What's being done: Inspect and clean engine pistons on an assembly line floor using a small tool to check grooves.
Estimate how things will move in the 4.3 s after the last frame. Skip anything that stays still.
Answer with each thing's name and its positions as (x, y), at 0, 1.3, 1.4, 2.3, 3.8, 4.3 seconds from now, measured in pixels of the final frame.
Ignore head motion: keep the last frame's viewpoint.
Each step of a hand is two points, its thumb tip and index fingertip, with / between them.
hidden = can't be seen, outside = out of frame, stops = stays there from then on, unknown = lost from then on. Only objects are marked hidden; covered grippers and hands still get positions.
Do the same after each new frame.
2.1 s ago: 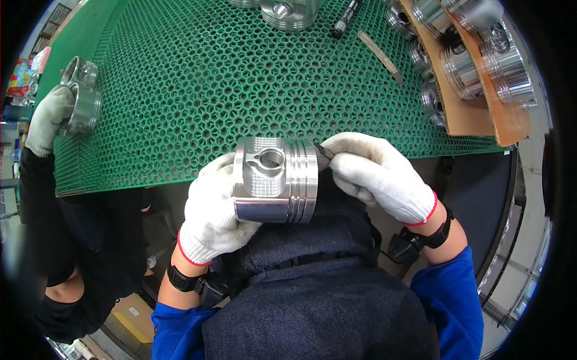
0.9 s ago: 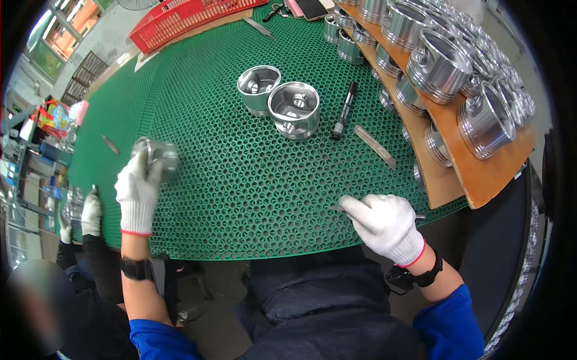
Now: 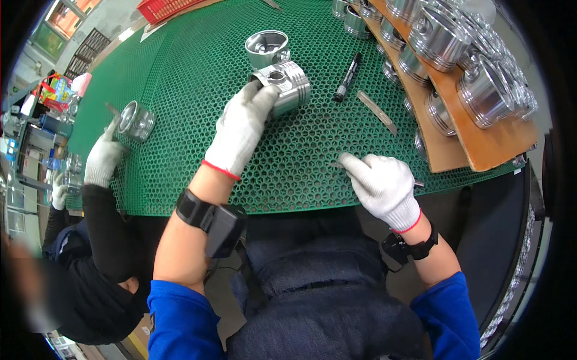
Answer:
silver engine piston: (284, 88) (288, 201) (288, 193) (133, 127) stops
silver engine piston: (268, 49) (268, 49) (268, 49) (268, 49) (287, 219) (280, 176)
thin metal groove tool: (374, 174) (326, 211) (324, 208) (378, 175) (322, 196) (320, 184)
left hand: (274, 88)/(271, 91) (288, 232)/(280, 208) (285, 217)/(278, 202) (175, 115)/(168, 84) (272, 247)/(279, 223) (282, 193)/(276, 176)
right hand: (355, 175)/(346, 162) (333, 221)/(321, 206) (334, 216)/(322, 203) (362, 182)/(353, 161) (324, 204)/(317, 204) (330, 193)/(319, 178)

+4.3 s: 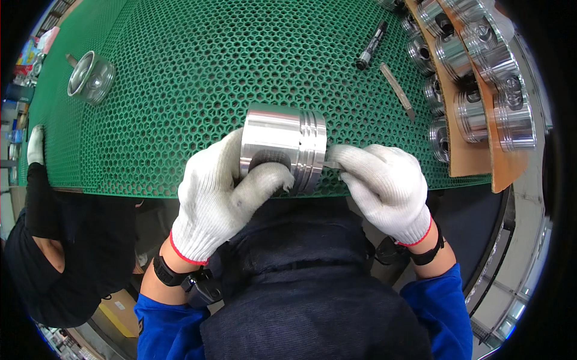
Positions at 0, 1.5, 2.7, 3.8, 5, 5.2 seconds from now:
silver engine piston: (283, 149) hidden hidden (166, 3) stops
silver engine piston: hidden (512, 118) (482, 136) (274, 58) stops
silver engine piston: hidden (525, 78) hidden (209, 37) stops
silver engine piston: hidden (529, 124) (517, 130) (303, 19) stops
silver engine piston: hidden hidden (515, 68) (244, 0) stops
thin metal groove tool: (333, 165) (384, 158) (399, 157) stops
right hand: (342, 177)/(334, 158) (368, 153)/(368, 138) (381, 152)/(378, 142) (376, 163)/(374, 137) (378, 161)/(378, 134) (372, 159)/(372, 133)

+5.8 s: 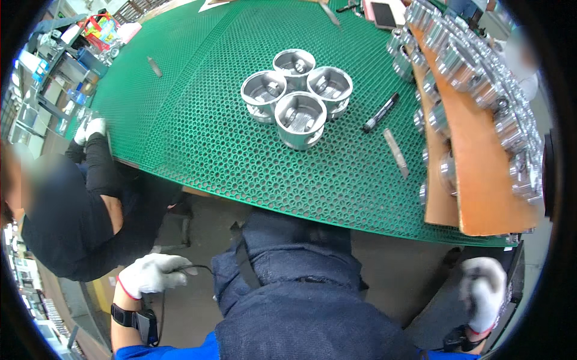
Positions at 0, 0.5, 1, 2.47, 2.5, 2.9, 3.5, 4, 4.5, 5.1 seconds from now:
silver engine piston: (300, 120) (300, 120) (281, 177) (281, 205) (281, 206) (282, 206) (301, 164) (294, 173) (176, 96) (165, 94)
silver engine piston: (263, 95) (263, 95) (263, 95) (263, 95) (263, 95) (263, 95) (263, 95) (263, 95) (263, 95) (251, 128)
thin metal groove tool: (408, 226) (445, 253) (365, 221) (329, 218) (327, 216) (324, 212) (323, 193) (375, 249) (422, 304) (338, 186)
left hand: (185, 282)/(189, 271) (295, 171)/(315, 141) (266, 181)/(261, 165) (269, 228)/(272, 202) (268, 231)/(271, 202) (269, 229)/(274, 203) (303, 149)/(302, 145) (291, 172)/(293, 163) (180, 94)/(177, 75) (249, 130)/(249, 119)
right hand: (477, 279)/(470, 264) (529, 114)/(477, 84) (364, 230)/(354, 217) (333, 225)/(321, 215) (329, 224)/(318, 215) (323, 223)/(318, 212) (335, 207)/(329, 189) (371, 227)/(369, 195) (417, 304)/(432, 284) (339, 201)/(331, 177)

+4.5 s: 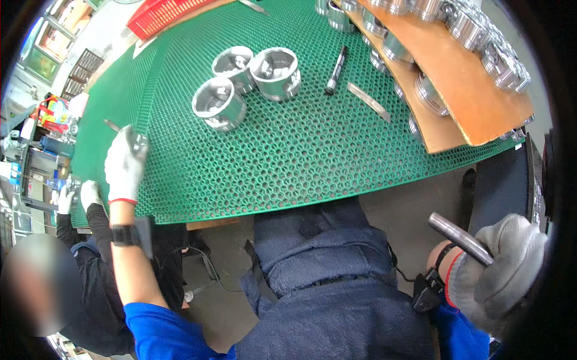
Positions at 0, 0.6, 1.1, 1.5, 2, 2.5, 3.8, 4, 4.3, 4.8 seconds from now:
silver engine piston: (135, 147) (122, 149) hidden hidden hidden hidden hidden hidden hidden hidden
silver engine piston: (219, 103) (215, 145) (239, 176) (264, 187) (290, 221) (287, 213) (140, 142) (134, 138) stops
silver engine piston: (276, 74) (276, 74) (276, 74) (276, 74) (276, 74) (276, 74) (276, 74) (276, 74) (268, 81) (277, 198)
thin metal groove tool: (462, 239) (323, 163) (366, 156) (380, 144) (378, 158) (318, 187) (373, 168) (372, 168) (369, 167) (364, 164)
left hand: (139, 144)/(129, 127) (214, 148)/(210, 138) (193, 188)/(224, 157) (276, 214)/(266, 192) (278, 240)/(269, 213) (270, 233)/(271, 204) (148, 142)/(137, 130) (207, 124)/(209, 84) (281, 102)/(265, 80) (240, 192)/(256, 171)
right hand: (456, 242)/(462, 215) (330, 177)/(312, 157) (367, 149)/(347, 136) (390, 131)/(362, 128) (377, 156)/(355, 147) (325, 197)/(325, 217) (350, 171)/(358, 170) (348, 173)/(358, 170) (344, 171)/(354, 169) (346, 165)/(355, 162)

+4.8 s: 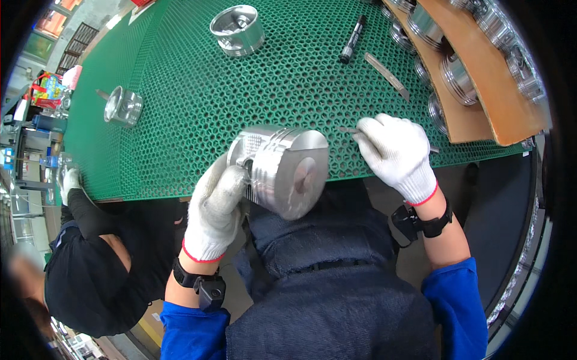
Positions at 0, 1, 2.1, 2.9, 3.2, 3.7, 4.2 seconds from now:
silver engine piston: (279, 171) (295, 143) (292, 134) (225, 192) (252, 213) (271, 209) (153, 118)
thin metal groove tool: (379, 139) (325, 171) (331, 170) (396, 86) (405, 100) (435, 153) (415, 114)
flat knife with taped handle: (387, 76) (387, 76) (387, 76) (380, 91) (374, 200) (374, 190) (386, 111)
left hand: (236, 163)/(256, 138) (272, 119)/(274, 115) (287, 128)/(283, 122) (149, 213)/(191, 156) (188, 222)/(218, 166) (204, 191)/(241, 162) (159, 109)/(142, 108)
right hand: (358, 138)/(369, 135) (334, 176)/(342, 166) (340, 174)/(347, 166) (398, 92)/(390, 72) (370, 211)/(384, 178) (369, 200)/(365, 179) (394, 116)/(390, 89)

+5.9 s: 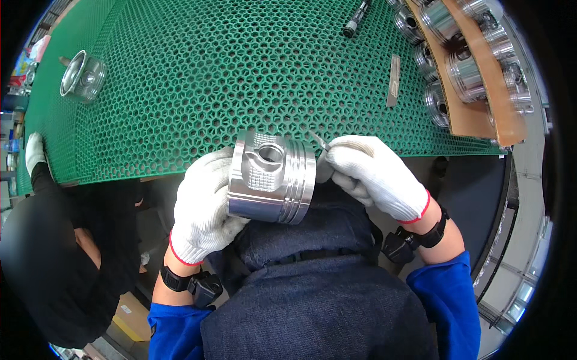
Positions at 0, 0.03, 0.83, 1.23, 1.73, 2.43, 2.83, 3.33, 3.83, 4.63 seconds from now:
silver engine piston: (272, 178) (272, 177) (275, 99) (154, 75) (121, 80) stops
bunch of three silver pistons: hidden hidden hidden (510, 62) (510, 62) (502, 57) (503, 64) (507, 69) (508, 74) (225, 15)
left hand: (255, 214)/(254, 178) (255, 214)/(253, 177) (272, 95)/(262, 87) (142, 95)/(132, 75) (199, 107)/(199, 84) (202, 113)/(201, 92) (198, 114)/(201, 100) (198, 115)/(201, 101) (188, 114)/(192, 100) (132, 128)/(117, 101)
right hand: (331, 155)/(323, 178) (330, 156)/(323, 179) (327, 152)/(335, 142) (432, 191)/(429, 162) (524, 84)/(522, 65) (505, 70)/(495, 38) (510, 71)/(505, 51) (515, 79)/(505, 53) (513, 83)/(505, 62) outside

